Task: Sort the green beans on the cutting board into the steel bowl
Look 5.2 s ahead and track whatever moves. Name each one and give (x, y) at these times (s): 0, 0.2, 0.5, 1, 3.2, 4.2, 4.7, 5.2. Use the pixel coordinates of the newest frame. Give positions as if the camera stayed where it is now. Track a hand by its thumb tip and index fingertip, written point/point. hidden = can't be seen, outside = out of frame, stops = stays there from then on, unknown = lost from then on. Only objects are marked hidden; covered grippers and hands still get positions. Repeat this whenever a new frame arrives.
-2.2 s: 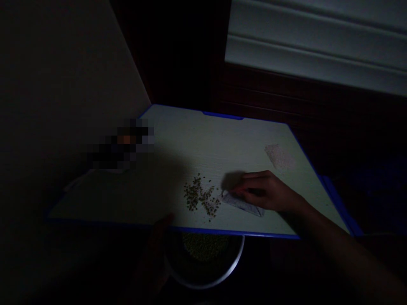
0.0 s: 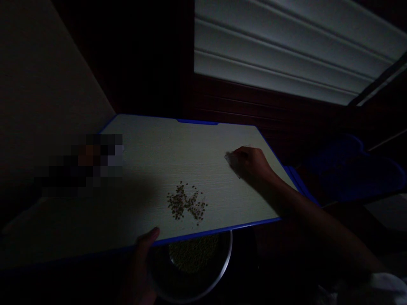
clear plastic scraper: (233, 161) (229, 166) (221, 179) (208, 203) (216, 221) (211, 222) (210, 222) (214, 206)
right hand: (237, 156)/(231, 157) (250, 151)/(245, 151) (225, 172)/(222, 167) (213, 198)/(208, 196) (225, 216)/(221, 216) (218, 215)/(213, 215) (216, 217)/(210, 216) (223, 202)/(219, 202)

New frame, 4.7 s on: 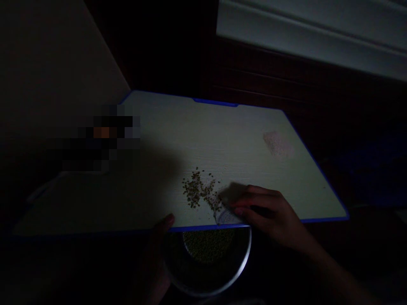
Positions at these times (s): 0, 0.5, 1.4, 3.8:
clear plastic scraper: (230, 217) (234, 199) (234, 211) (233, 205)
right hand: (237, 212)/(230, 210) (245, 196)/(240, 194) (244, 207)/(238, 207) (242, 204)/(235, 203)

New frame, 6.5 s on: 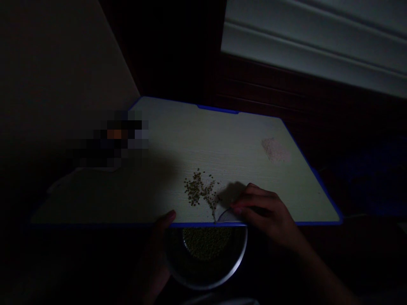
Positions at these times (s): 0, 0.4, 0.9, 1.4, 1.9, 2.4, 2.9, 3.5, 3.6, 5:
clear plastic scraper: (230, 218) (227, 212) (224, 205) (218, 211) (222, 198) (234, 190) (247, 179) (241, 201) (240, 204) (241, 179)
right hand: (236, 211)/(230, 211) (235, 208)/(228, 207) (234, 206)/(226, 204) (232, 211)/(224, 208) (232, 200)/(226, 197) (244, 185)/(240, 181) (259, 176)/(257, 175) (253, 194)/(250, 195) (251, 197)/(248, 199) (253, 176)/(248, 175)

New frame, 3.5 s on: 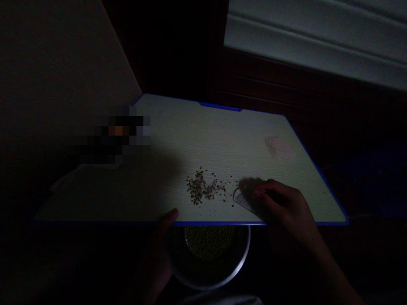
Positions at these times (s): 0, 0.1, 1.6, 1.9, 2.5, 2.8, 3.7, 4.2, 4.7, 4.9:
clear plastic scraper: (244, 200) (242, 203) (244, 178) (245, 187) (242, 192) (242, 203) (247, 185) (242, 187) (238, 187) (238, 192)
right hand: (256, 193)/(253, 193) (254, 196)/(251, 198) (256, 175)/(251, 173) (256, 180)/(251, 183) (253, 187)/(248, 188) (250, 194)/(247, 198) (258, 181)/(256, 179) (255, 182)/(250, 183) (251, 184)/(245, 184) (250, 186)/(243, 187)

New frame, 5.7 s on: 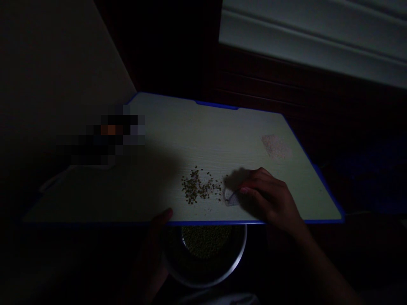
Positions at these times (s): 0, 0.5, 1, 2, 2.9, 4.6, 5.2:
clear plastic scraper: (233, 197) (233, 192) (238, 204) (234, 205) (233, 187) (228, 192) (230, 202)
right hand: (246, 190)/(240, 193) (244, 186)/(238, 187) (249, 194)/(245, 199) (249, 198)/(242, 199) (245, 186)/(238, 185) (240, 186)/(235, 188) (246, 196)/(240, 198)

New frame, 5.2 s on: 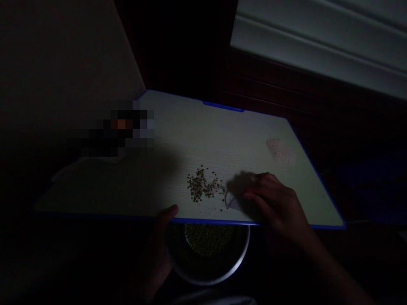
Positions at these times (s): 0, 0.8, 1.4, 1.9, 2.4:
right hand: (251, 197)/(246, 199) (250, 203)/(243, 204) (249, 202)/(242, 204) (249, 205)/(240, 205) (244, 200)/(236, 199)

